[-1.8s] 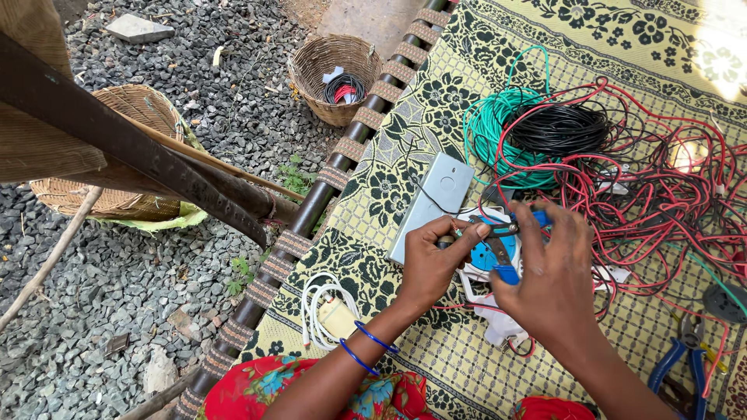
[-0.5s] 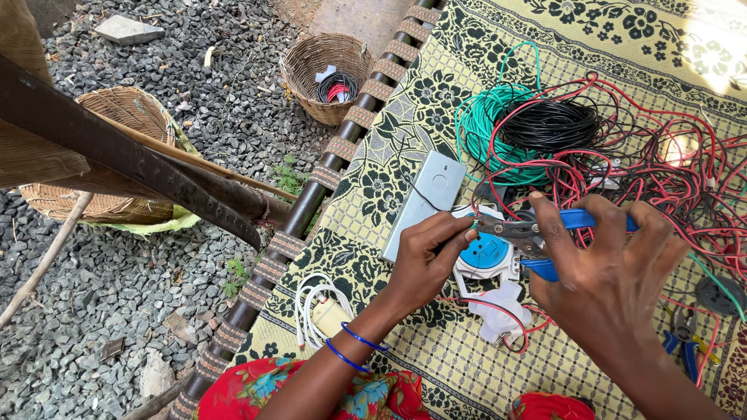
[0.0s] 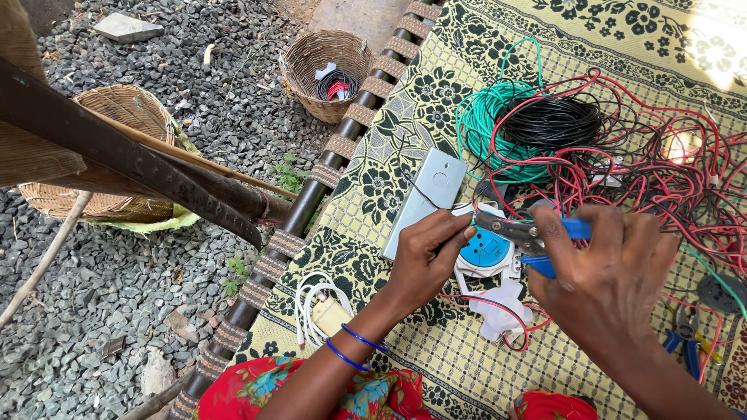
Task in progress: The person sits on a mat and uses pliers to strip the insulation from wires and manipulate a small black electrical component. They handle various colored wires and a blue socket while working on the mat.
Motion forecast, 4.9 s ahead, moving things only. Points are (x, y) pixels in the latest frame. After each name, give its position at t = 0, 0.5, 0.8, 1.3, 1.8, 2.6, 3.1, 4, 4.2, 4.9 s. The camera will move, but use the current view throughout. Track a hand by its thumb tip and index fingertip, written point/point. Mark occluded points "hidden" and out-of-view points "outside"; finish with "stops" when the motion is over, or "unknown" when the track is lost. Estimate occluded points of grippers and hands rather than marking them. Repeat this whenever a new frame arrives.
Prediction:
blue-handled wire stripper pliers: (535, 237) (536, 234) (534, 237) (527, 234) (530, 232) (529, 232) (521, 230) (531, 230) (530, 229) (523, 233)
right hand: (538, 270)/(540, 212) (533, 268)/(539, 202) (537, 275)/(537, 203) (540, 255)/(536, 206) (522, 263)/(525, 202) (555, 261)/(536, 200) (546, 225)/(540, 203) (535, 260)/(544, 199) (544, 253)/(553, 195) (557, 227)/(547, 202)

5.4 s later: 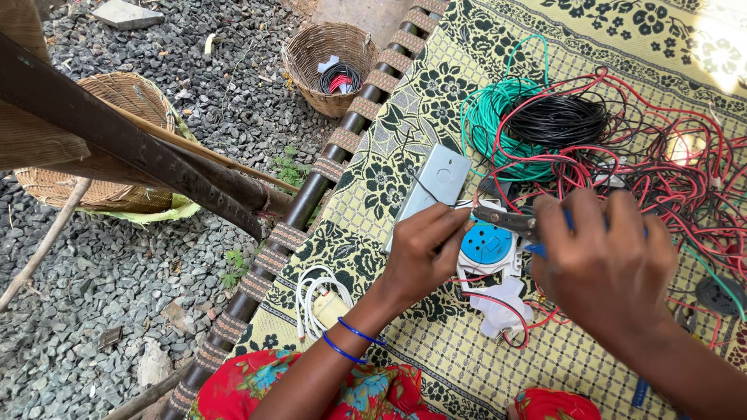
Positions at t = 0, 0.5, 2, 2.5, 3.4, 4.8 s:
blue-handled wire stripper pliers: (528, 226) (531, 238) (532, 233) (532, 241) (518, 222) (508, 230)
right hand: (553, 241)/(551, 206) (518, 264)/(521, 221) (559, 247)/(553, 205) (519, 265)/(517, 229) (496, 234)/(491, 225) (480, 239)/(485, 225)

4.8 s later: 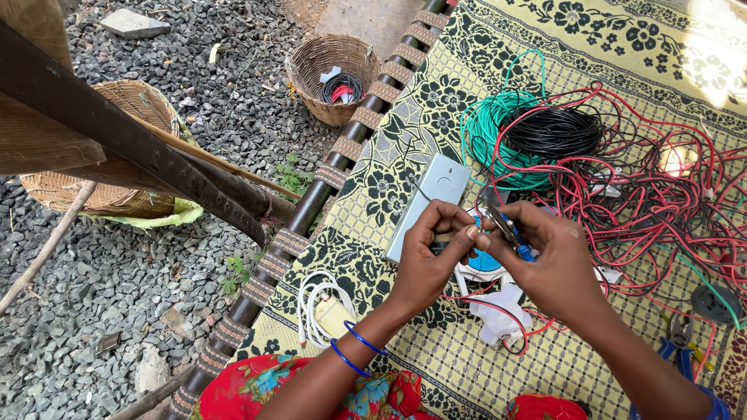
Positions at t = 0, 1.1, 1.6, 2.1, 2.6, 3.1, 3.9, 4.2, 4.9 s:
blue-handled wire stripper pliers: (511, 236) (514, 229) (526, 226) (523, 218) (536, 212) (507, 207) (507, 203) (513, 205) (520, 202)
left hand: (472, 231)/(469, 225) (477, 247)/(478, 242) (481, 246)/(490, 236) (484, 250)/(490, 236) (490, 246)/(489, 228) (477, 241)/(476, 226) (488, 242)/(466, 220) (475, 233)/(474, 226) (468, 227)/(474, 224)
right hand: (483, 244)/(489, 230) (488, 240)/(487, 229) (497, 235)/(491, 218) (494, 232)/(495, 222) (508, 220)/(501, 206) (481, 217)/(479, 216) (486, 217)/(478, 218) (492, 220)/(489, 216) (509, 216)/(500, 202)

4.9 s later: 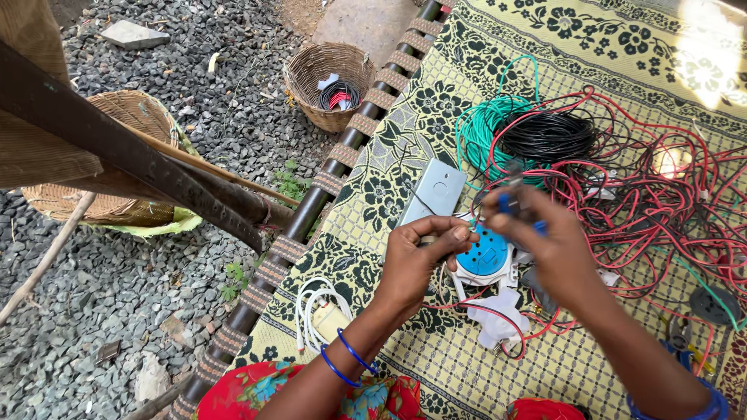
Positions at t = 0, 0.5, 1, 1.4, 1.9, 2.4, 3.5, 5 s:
blue-handled wire stripper pliers: (515, 205) (490, 275) (483, 266) (494, 260) (497, 250) (494, 240) (491, 253) (540, 223)
small black component with short wires: (430, 241) (430, 241) (426, 242) (428, 239) (427, 234) (421, 225) (425, 236) (444, 245)
left hand: (464, 231)/(470, 228) (466, 230)/(470, 226) (459, 226)/(461, 218) (458, 224)/(460, 214) (451, 221)/(451, 208) (455, 218)/(452, 208) (456, 220)/(458, 210) (479, 236)/(485, 230)
right hand: (504, 220)/(495, 206) (487, 292)/(470, 286) (477, 283)/(464, 275) (492, 272)/(479, 278) (486, 260)/(491, 277) (487, 254)/(495, 254) (486, 260)/(477, 274) (540, 245)/(547, 188)

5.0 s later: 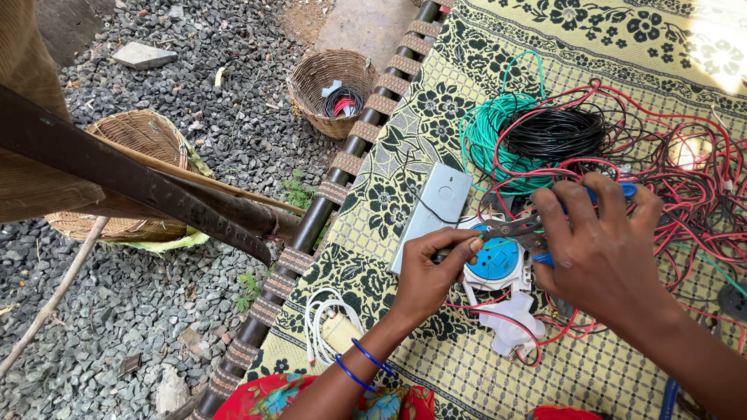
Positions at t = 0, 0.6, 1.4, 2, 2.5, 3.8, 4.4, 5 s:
blue-handled wire stripper pliers: (537, 230) (536, 233) (514, 247) (538, 237) (535, 236) (530, 245) (548, 239) (538, 236)
left hand: (475, 245)/(482, 238) (475, 245)/(482, 235) (471, 239)/(480, 226) (471, 241)/(478, 224) (475, 245)/(483, 226) (471, 244)/(481, 223) (476, 247)/(486, 217) (476, 250)/(474, 206)
right hand: (538, 252)/(541, 194) (549, 238)/(548, 203) (517, 272)/(508, 254) (537, 256)/(544, 211) (535, 257)/(536, 208) (524, 272)/(525, 250) (549, 269)/(553, 220) (538, 263)/(543, 216)

